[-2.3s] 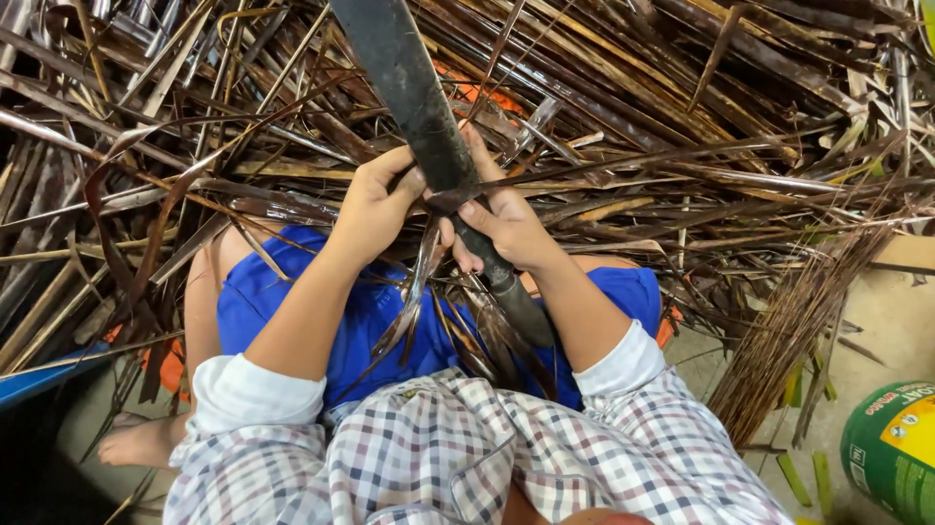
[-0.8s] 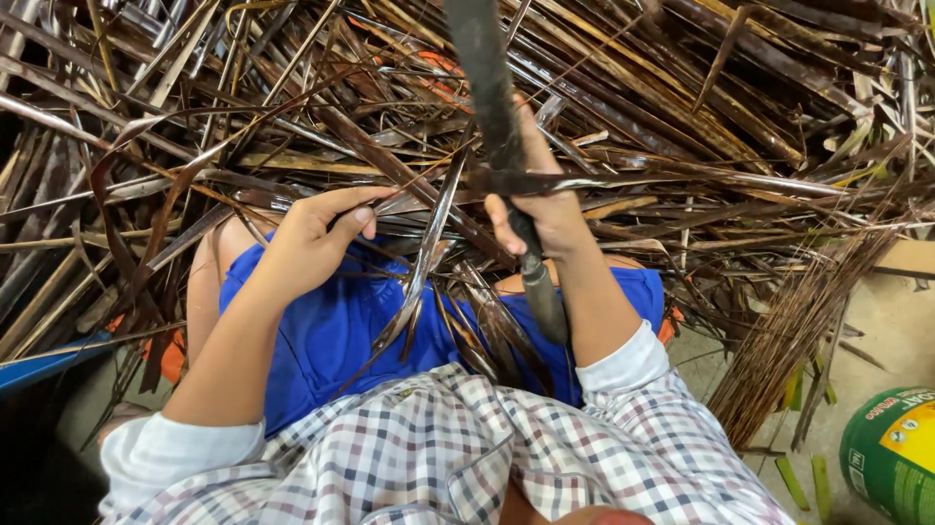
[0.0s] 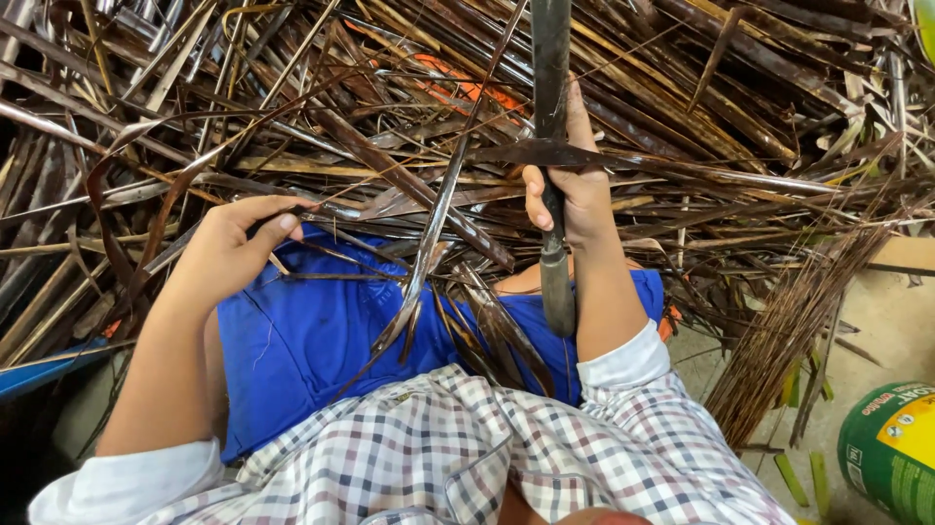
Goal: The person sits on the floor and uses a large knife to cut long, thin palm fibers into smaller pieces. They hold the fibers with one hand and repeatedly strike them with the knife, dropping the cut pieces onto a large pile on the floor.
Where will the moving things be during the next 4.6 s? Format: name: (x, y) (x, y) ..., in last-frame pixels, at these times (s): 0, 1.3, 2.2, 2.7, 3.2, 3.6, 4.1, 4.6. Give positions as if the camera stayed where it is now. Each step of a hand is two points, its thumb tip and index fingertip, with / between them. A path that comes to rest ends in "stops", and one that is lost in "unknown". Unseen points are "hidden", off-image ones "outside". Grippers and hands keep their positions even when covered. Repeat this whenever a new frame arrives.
large knife with dark handle: (551, 124) (536, 107) (493, 123) (516, 132) (488, 142) (473, 143) (517, 121) (511, 120)
dark brown palm leaflet with thin rib: (438, 157) (276, 198) (426, 91) (477, 138) (473, 144) (457, 143) (417, 134) (427, 151)
left hand: (294, 218)/(317, 206) (335, 171)/(338, 176) (298, 132)/(309, 130) (393, 173)/(416, 173) (461, 150)/(486, 142) (438, 147)/(458, 137) (400, 151)/(411, 147) (403, 162)/(418, 169)
right hand: (543, 160)/(576, 87) (531, 148)/(560, 80) (482, 188)/(498, 105) (508, 172)/(526, 97) (486, 192)/(506, 107) (489, 197)/(487, 125) (509, 173)/(504, 128) (513, 173)/(503, 144)

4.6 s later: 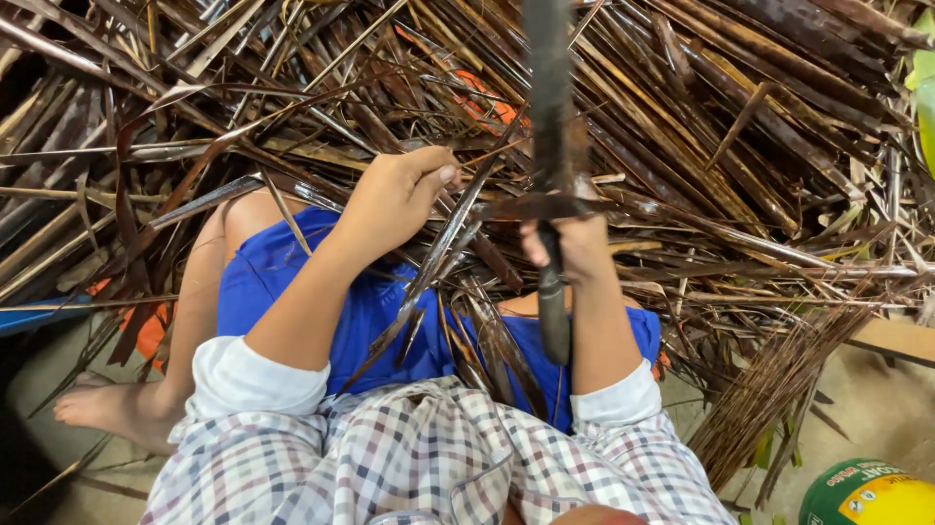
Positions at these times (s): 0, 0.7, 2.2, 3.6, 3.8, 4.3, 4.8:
large knife with dark handle: (551, 146) (492, 154) (483, 228) stops
dark brown palm leaflet with thin rib: (475, 160) (481, 158) (673, 310) hidden hidden hidden hidden
tan palm leaflet with thin rib: hidden hidden hidden hidden (672, 66) outside (547, 93)
left hand: (450, 167)/(462, 176) (448, 170)/(460, 161) (382, 188)/(385, 196) (416, 211)/(419, 203) (416, 211)/(416, 207) (425, 208)/(424, 197) (438, 233)/(465, 219)
right hand: (546, 196)/(540, 167) (513, 220)/(509, 142) (666, 312)/(657, 306) (653, 147)/(670, 127) (655, 140)/(663, 136) (689, 56)/(688, 68) (519, 134)/(532, 130)

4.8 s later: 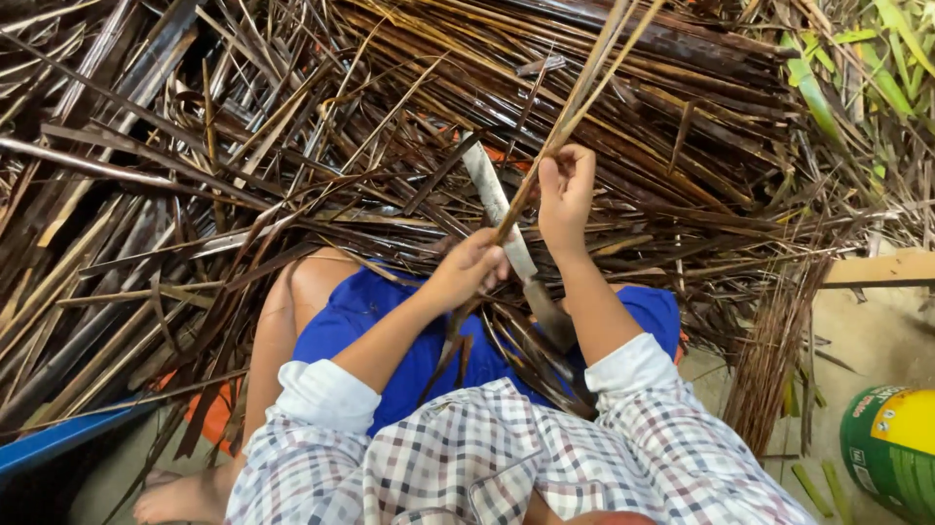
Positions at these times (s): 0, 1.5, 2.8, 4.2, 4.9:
large knife with dark handle: (514, 245) (513, 253) (490, 299) (470, 306) (473, 305)
tan palm leaflet with thin rib: (562, 128) (473, 129) (612, 139) (609, 159) (619, 168)
left hand: (498, 246)/(515, 233) (457, 230)/(467, 217) (476, 307)/(488, 288) (486, 318)/(488, 318) (485, 316)/(487, 317)
right hand: (549, 159)/(555, 156) (499, 255)/(503, 242) (511, 331)/(508, 325) (492, 336)/(492, 295) (498, 338)/(506, 295)

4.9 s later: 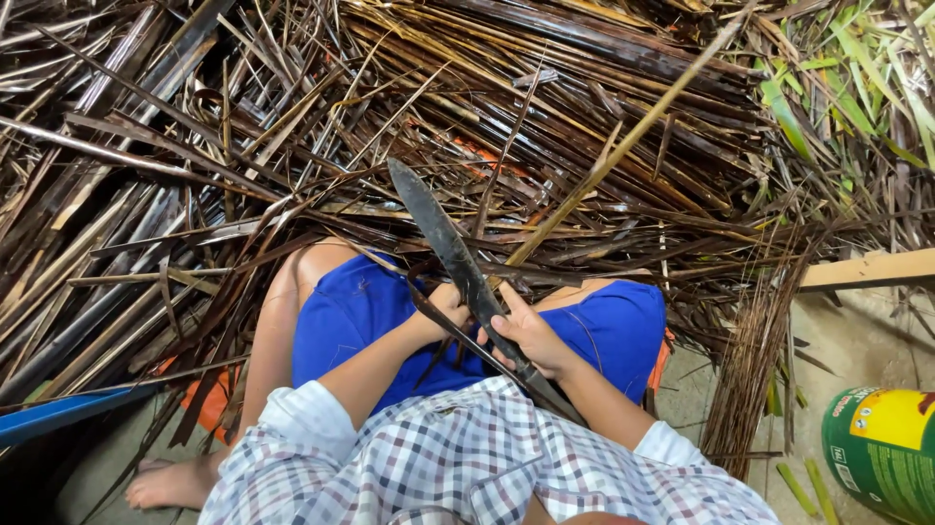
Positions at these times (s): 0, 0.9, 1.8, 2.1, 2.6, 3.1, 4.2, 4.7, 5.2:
large knife with dark handle: (470, 284) (477, 281) (512, 263) (492, 283) (475, 282) (560, 255) (625, 232) (456, 270) (455, 275)
tan palm leaflet with thin rib: (606, 163) (613, 187) (593, 189) (597, 195) (603, 185) (593, 217) (511, 222) (571, 167) (582, 183)
left hand: (480, 305)/(482, 306) (478, 291)/(474, 297) (473, 282)/(480, 294) (478, 286)/(484, 294) (473, 290)/(479, 298) (460, 292)/(468, 298) (378, 226)/(391, 235) (467, 276)/(471, 277) (468, 288)/(468, 288)
right hand: (493, 319)/(500, 282) (493, 304)/(491, 268) (520, 286)/(530, 245) (503, 309)/(506, 266) (495, 318)/(498, 270) (565, 273)/(576, 240) (611, 267)/(622, 239) (488, 311)/(495, 252) (488, 316)/(481, 266)

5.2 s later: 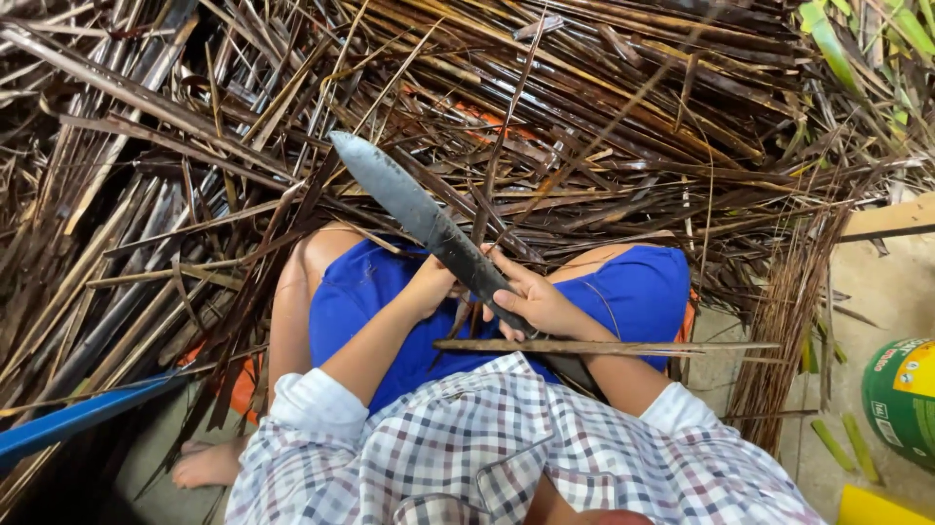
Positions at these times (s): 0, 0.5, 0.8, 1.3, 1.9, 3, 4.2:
large knife with dark handle: (460, 255) (466, 259) (487, 234) (470, 256) (466, 241) (539, 203) (652, 172)
tan palm leaflet with thin rib: (592, 146) (634, 138) (651, 129) (572, 179) (554, 179) (559, 170) (555, 194)
left hand: (476, 266)/(476, 267) (473, 265)/(475, 268) (476, 275)/(479, 277) (478, 262)/(487, 259) (468, 268)/(474, 274) (448, 252)/(450, 257) (373, 300)/(366, 291)
right hand: (497, 296)/(487, 244) (501, 296)/(494, 240) (519, 275)/(514, 228) (499, 290)/(499, 236) (495, 279)/(488, 223) (552, 235)/(554, 168) (652, 183)/(684, 121)

